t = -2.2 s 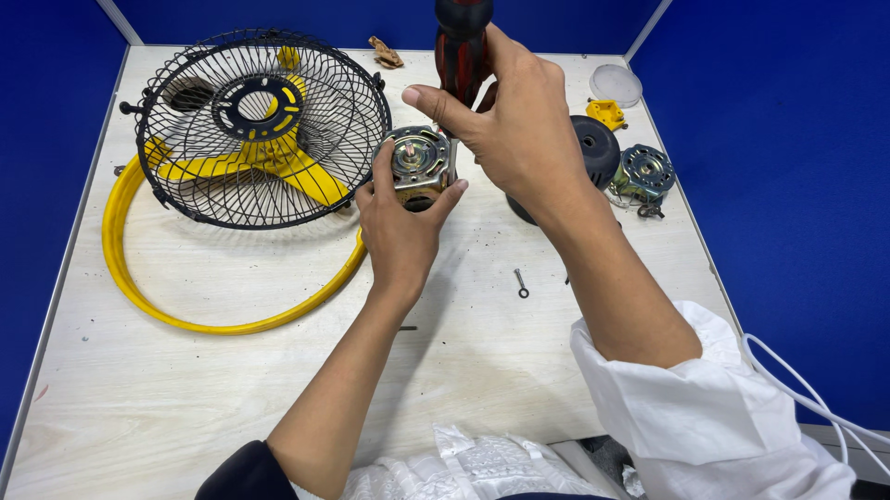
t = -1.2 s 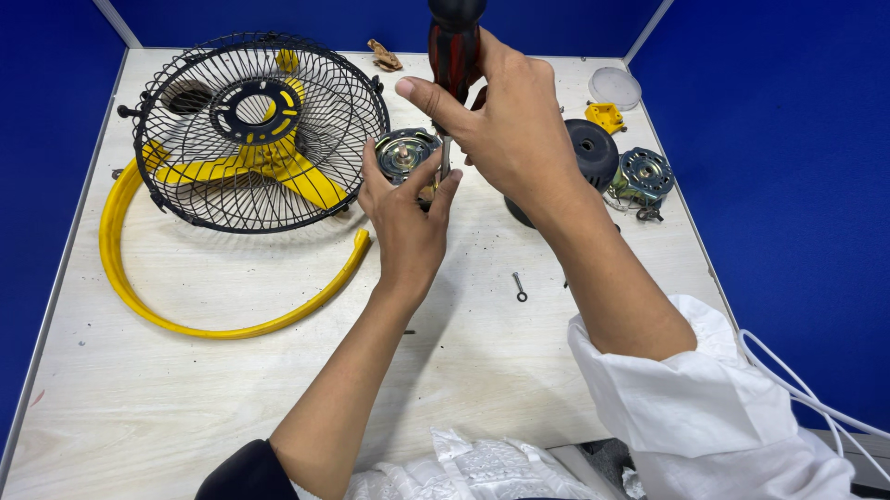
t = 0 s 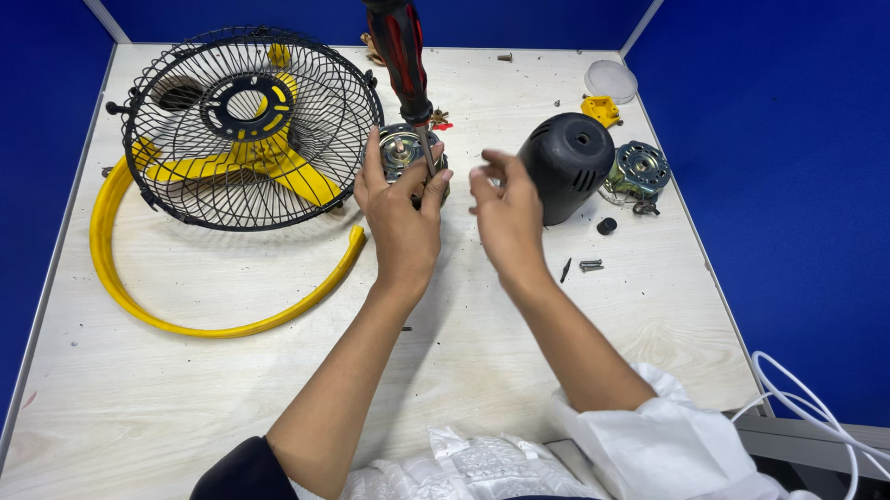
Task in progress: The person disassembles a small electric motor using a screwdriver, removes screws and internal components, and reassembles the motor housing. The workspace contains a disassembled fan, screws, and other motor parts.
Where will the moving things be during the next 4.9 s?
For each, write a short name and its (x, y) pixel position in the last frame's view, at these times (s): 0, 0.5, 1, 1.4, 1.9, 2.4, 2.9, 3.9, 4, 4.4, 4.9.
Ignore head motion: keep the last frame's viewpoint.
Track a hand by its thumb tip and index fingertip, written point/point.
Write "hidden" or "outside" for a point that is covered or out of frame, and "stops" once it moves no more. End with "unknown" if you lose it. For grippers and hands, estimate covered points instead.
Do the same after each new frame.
red and black screwdriver: (407, 81) (393, 79) (385, 76) (376, 78) (379, 81) (375, 80) (356, 78) (368, 81) (367, 81) (362, 84) (359, 83)
left hand: (449, 178)/(443, 156) (444, 176)/(438, 156) (443, 174)/(436, 159) (439, 173)/(431, 152) (439, 173)/(430, 156) (437, 174)/(429, 157) (430, 172)/(423, 150) stops
right hand: (474, 171)/(485, 152) (421, 263)/(435, 204) (420, 265)/(443, 201) (422, 260)/(443, 190) (425, 269)/(439, 199) stops

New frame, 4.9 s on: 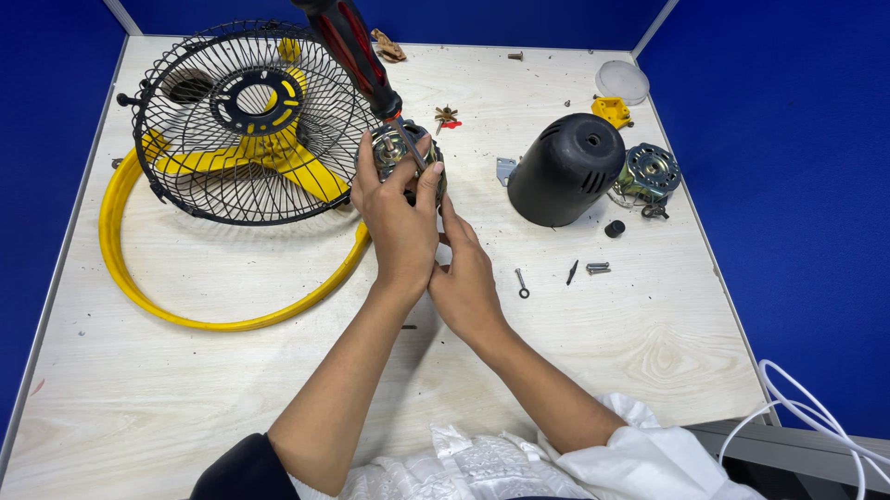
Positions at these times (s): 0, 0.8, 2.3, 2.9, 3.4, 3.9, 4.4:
red and black screwdriver: (367, 75) (368, 77) (358, 77) (363, 76) (387, 66) (422, 65) (449, 57)
left hand: (439, 169)/(429, 148) (440, 169)/(430, 148) (436, 170)/(427, 146) (437, 167)/(428, 145) (450, 173)/(442, 162) (465, 205)/(443, 136) (456, 204)/(453, 135)
right hand: (427, 263)/(446, 194) (431, 262)/(446, 193) (414, 266)/(438, 196) (431, 252)/(441, 192) (385, 109)/outside (404, 68)/outside (398, 70)/(431, 19)

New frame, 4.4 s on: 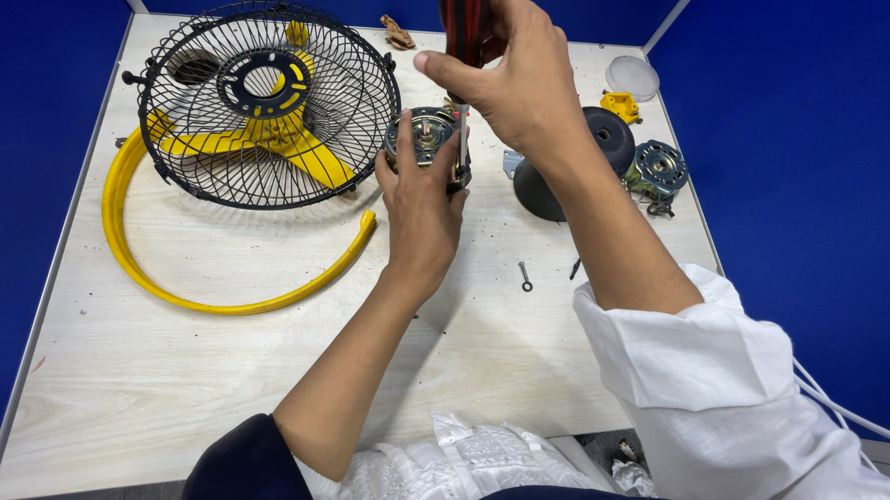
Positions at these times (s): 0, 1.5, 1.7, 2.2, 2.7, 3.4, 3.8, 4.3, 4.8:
red and black screwdriver: (464, 49) (479, 54) (482, 54) (508, 60) (503, 55) (495, 57) (509, 60) (515, 40) (457, 58)
left hand: (462, 198)/(462, 129) (455, 196)/(444, 125) (458, 198)/(458, 128) (466, 200)/(468, 134) (465, 201)/(468, 133) (469, 204)/(477, 140) (465, 207)/(477, 142) (468, 195)/(464, 129) (452, 195)/(443, 128)
right hand: (413, 59)/(449, 9) (461, 37)/outside (465, 45)/outside (467, 62)/(503, 34) (482, 42)/outside (472, 65)/outside (467, 66)/outside (476, 69)/(495, 38) (442, 106)/(447, 72)

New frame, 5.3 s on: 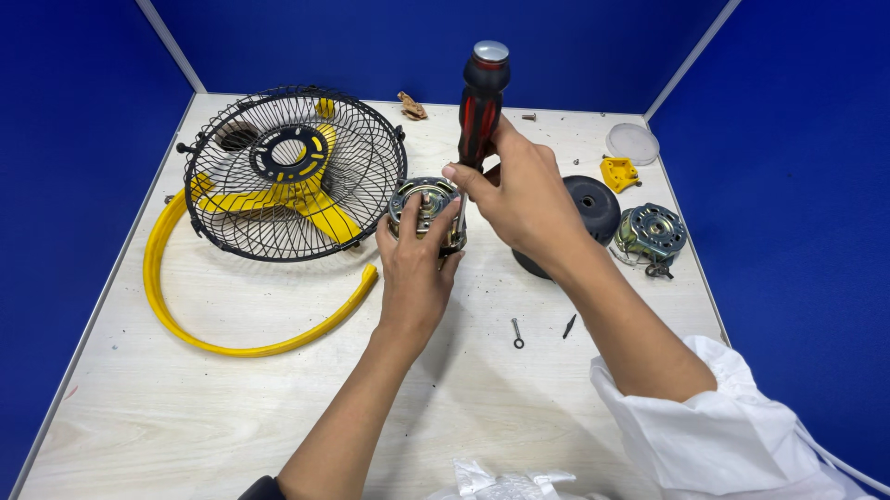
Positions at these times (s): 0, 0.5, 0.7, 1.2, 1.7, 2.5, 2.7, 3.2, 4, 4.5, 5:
red and black screwdriver: (477, 132) (485, 142) (490, 137) (507, 133) (484, 137) (511, 250) (500, 247) (500, 240) (501, 218) (551, 182) (550, 167)
metal fan motor with shaft: (427, 212) (425, 216) (427, 216) (417, 215) (429, 217) (432, 213) (445, 219) (446, 235) (454, 230) (468, 232) (461, 221)
left hand: (459, 260)/(457, 202) (457, 262)/(454, 206) (459, 263)/(458, 207) (453, 258)/(444, 199) (461, 264)/(460, 205) (459, 264)/(461, 202) (460, 270)/(468, 193) (398, 220)/(399, 182) (431, 210)/(432, 230) (463, 242)/(441, 225) (463, 228)/(433, 221)
right hand: (450, 170)/(472, 136) (447, 164)/(476, 152) (447, 152)/(480, 144) (469, 155)/(498, 105) (446, 163)/(486, 128) (478, 226)/(490, 250) (473, 213)/(478, 239) (474, 221)/(479, 236) (473, 197)/(476, 207) (544, 150)/(539, 171) (534, 147)/(581, 124)

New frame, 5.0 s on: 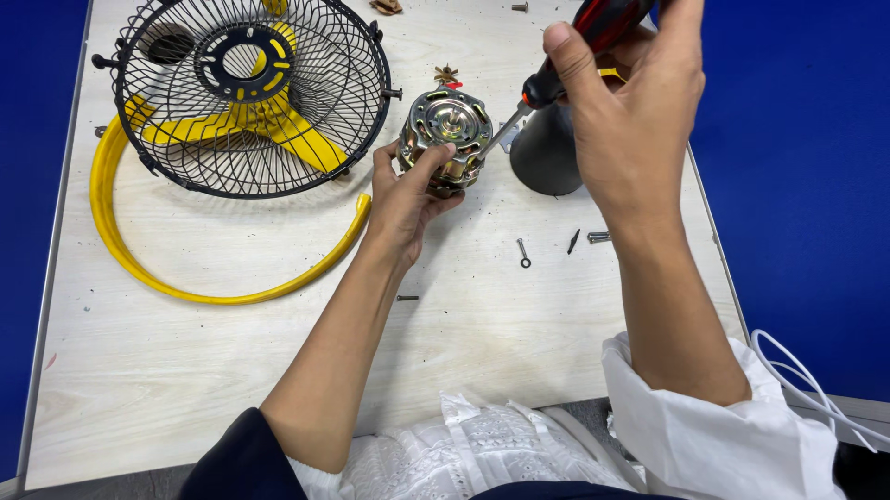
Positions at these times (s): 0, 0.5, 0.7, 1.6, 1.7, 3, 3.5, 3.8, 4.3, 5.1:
red and black screwdriver: (573, 58) (555, 59) (559, 54) (568, 58) (567, 58) (593, 69) (494, 266) (486, 268) (487, 265) (494, 257)
metal fan motor with shaft: (446, 139) (447, 137) (447, 137) (443, 133) (443, 133) (443, 132) (432, 126) (432, 130) stops
left hand: (451, 148)/(412, 142) (454, 145)/(413, 140) (454, 145)/(415, 140) (450, 139)/(408, 140) (448, 138)/(407, 139) (448, 136)/(407, 142) (441, 124)/(405, 139) (440, 121)/(402, 137) (439, 119)/(404, 141) (431, 120)/(405, 138)
right hand: (554, 30)/outside (520, 48)/outside (528, 53)/(587, 6) (534, 47)/(600, 7) (534, 48)/(601, 3) (589, 22)/outside (462, 217)/(462, 177) (453, 223)/(445, 182) (455, 227)/(458, 167) (460, 213)/(451, 176)

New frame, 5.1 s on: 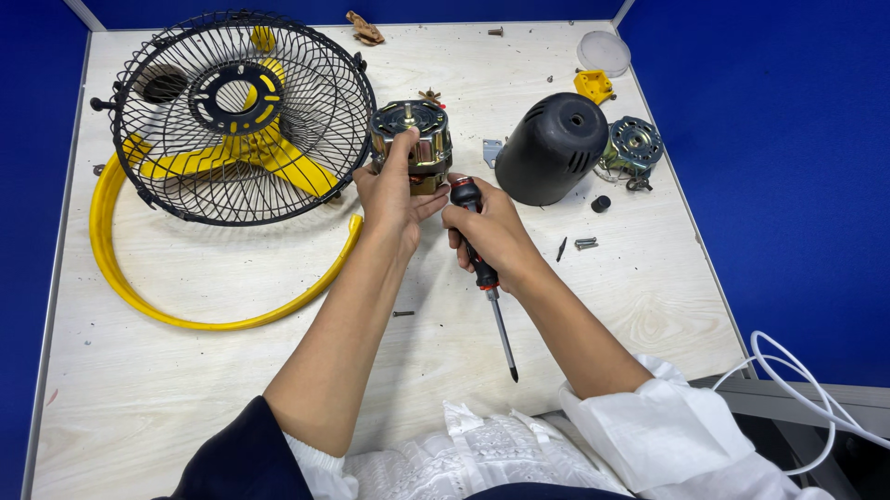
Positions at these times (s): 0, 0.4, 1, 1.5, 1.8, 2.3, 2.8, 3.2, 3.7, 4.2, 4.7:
red and black screwdriver: (481, 257) (485, 259) (470, 266) (465, 267) (464, 271) (462, 272) (461, 267) (461, 269) (461, 279) (463, 276) (465, 269)
left hand: (414, 131)/(392, 151) (412, 131)/(386, 155) (407, 130)/(374, 157) (403, 128)/(378, 159) (407, 129)/(381, 151) (408, 131)/(387, 155) (404, 132)/(379, 155) (408, 133)/(380, 154) stops
right hand: (446, 216)/(437, 183) (450, 216)/(439, 189) (437, 230)/(448, 169) (431, 230)/(442, 165) (433, 234)/(446, 172) (429, 232)/(445, 170) (430, 230)/(447, 165) (426, 229)/(447, 168) (424, 238)/(445, 168) (430, 240)/(451, 169) (431, 233)/(455, 164)

